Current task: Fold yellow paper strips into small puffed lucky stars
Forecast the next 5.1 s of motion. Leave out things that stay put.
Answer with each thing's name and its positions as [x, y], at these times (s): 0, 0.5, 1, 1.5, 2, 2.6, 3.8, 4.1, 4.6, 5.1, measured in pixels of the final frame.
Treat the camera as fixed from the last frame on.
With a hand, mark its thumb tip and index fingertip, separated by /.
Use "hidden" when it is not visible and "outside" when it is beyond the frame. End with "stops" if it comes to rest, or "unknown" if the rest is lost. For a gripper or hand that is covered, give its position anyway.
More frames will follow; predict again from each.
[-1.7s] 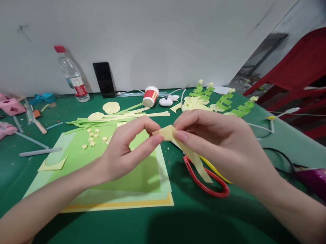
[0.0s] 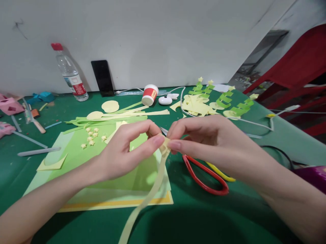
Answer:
yellow paper strip: [165, 149] [167, 141] [167, 142] [168, 144] [164, 140] [164, 145] [161, 146] [161, 146] [162, 146] [173, 147]
left hand: [164, 138]/[159, 150] [166, 143]/[160, 155] [165, 145]/[159, 159] [164, 144]/[158, 158] [164, 141]/[166, 143] [166, 144]/[164, 147] [169, 151]/[170, 153] [171, 149]/[170, 152] [170, 149]/[169, 151] [169, 148]/[172, 148]
right hand: [164, 147]/[174, 156] [167, 141]/[175, 150] [167, 140]/[173, 151] [167, 139]/[171, 149] [166, 146]/[172, 154] [169, 151]/[181, 161] [172, 154]/[184, 164] [175, 156]/[186, 168] [175, 158]/[186, 169] [184, 144]/[190, 158]

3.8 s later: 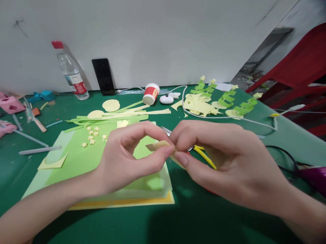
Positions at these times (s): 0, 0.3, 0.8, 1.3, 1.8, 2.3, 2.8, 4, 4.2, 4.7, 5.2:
yellow paper strip: [163, 145] [163, 145] [163, 145] [175, 147] [176, 151] [175, 152] [176, 160] [179, 159] [175, 171] [174, 151] [174, 154]
left hand: [171, 150]/[172, 152] [173, 149]/[172, 152] [172, 148]/[171, 151] [170, 148]/[174, 148] [173, 152]/[178, 153] [173, 146]/[170, 154] [175, 154]/[170, 161] [169, 147]/[171, 164] [173, 153]/[164, 171] [169, 149]/[166, 170] [174, 149]/[162, 167]
right hand: [174, 154]/[186, 164] [176, 156]/[189, 168] [177, 157]/[189, 169] [187, 144]/[193, 158] [185, 148]/[190, 164] [185, 149]/[193, 164] [188, 156]/[200, 170] [175, 154]/[183, 164] [177, 160]/[177, 168] [175, 149]/[186, 160] [171, 148]/[183, 159]

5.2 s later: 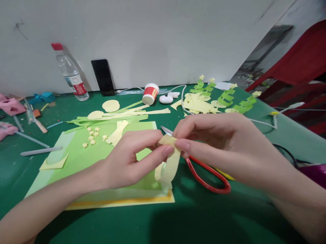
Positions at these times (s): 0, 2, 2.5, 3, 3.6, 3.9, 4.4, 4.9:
yellow paper strip: [173, 153] [185, 162] [176, 161] [175, 164] [172, 169] [170, 164] [162, 158] [145, 141]
right hand: [170, 147]/[181, 157] [193, 131]/[186, 145] [191, 135]/[186, 147] [188, 136]/[187, 150] [176, 151]/[177, 164] [176, 143]/[179, 157] [172, 139]/[176, 154] [163, 147]/[166, 158]

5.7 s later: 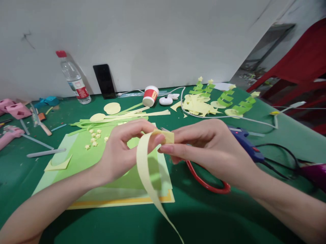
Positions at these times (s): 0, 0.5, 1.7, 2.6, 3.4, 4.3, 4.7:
yellow paper strip: [144, 145] [137, 147] [158, 134] [148, 125] [172, 151] [143, 155] [163, 162]
left hand: [163, 138]/[162, 146] [160, 133]/[156, 141] [165, 141]/[165, 137] [159, 134]/[158, 135] [171, 180]/[174, 143] [162, 145]/[165, 146] [161, 150]/[171, 149]
right hand: [160, 148]/[176, 168] [156, 147]/[167, 159] [168, 138]/[168, 145] [162, 144]/[171, 149] [169, 138]/[180, 150] [164, 149]/[176, 170] [169, 152]/[176, 168]

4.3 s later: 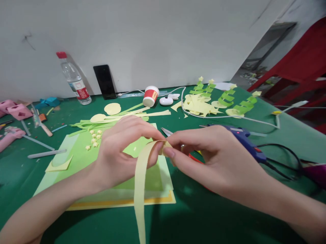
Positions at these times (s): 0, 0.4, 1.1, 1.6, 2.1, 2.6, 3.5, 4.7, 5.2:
yellow paper strip: [144, 156] [164, 163] [181, 155] [208, 138] [203, 144] [183, 149] [148, 156] [146, 164] [151, 178]
left hand: [163, 146]/[166, 147] [162, 151]/[172, 151] [158, 141]/[172, 133] [152, 131]/[161, 137] [163, 143]/[162, 158] [161, 138]/[163, 145] [165, 148]/[171, 146] [166, 150]/[167, 151] [163, 156]/[164, 162]
right hand: [165, 151]/[177, 172] [170, 153]/[177, 170] [166, 145]/[166, 158] [164, 140]/[173, 157] [163, 146]/[168, 164] [169, 139]/[172, 139] [182, 152]/[176, 163] [170, 150]/[175, 171] [170, 151]/[179, 177]

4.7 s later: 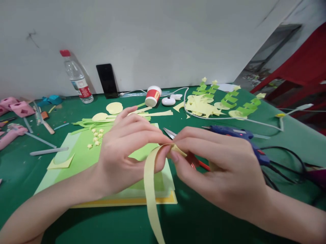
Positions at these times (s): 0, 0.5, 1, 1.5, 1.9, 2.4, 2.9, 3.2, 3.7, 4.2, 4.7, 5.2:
yellow paper strip: [150, 163] [156, 177] [178, 175] [179, 169] [176, 166] [178, 176] [176, 166] [173, 161] [168, 162] [154, 152] [150, 148] [143, 148]
left hand: [171, 149]/[172, 150] [168, 155]/[170, 161] unknown
right hand: [175, 150]/[180, 170] [175, 151]/[185, 176] [177, 149]/[188, 178] [172, 146]/[190, 171] [170, 150]/[184, 174] [167, 161]/[182, 181] [173, 158]/[191, 176] [175, 147]/[183, 163] [168, 144]/[174, 147] [164, 142]/[168, 143] [165, 141]/[179, 158] [160, 146]/[170, 166]

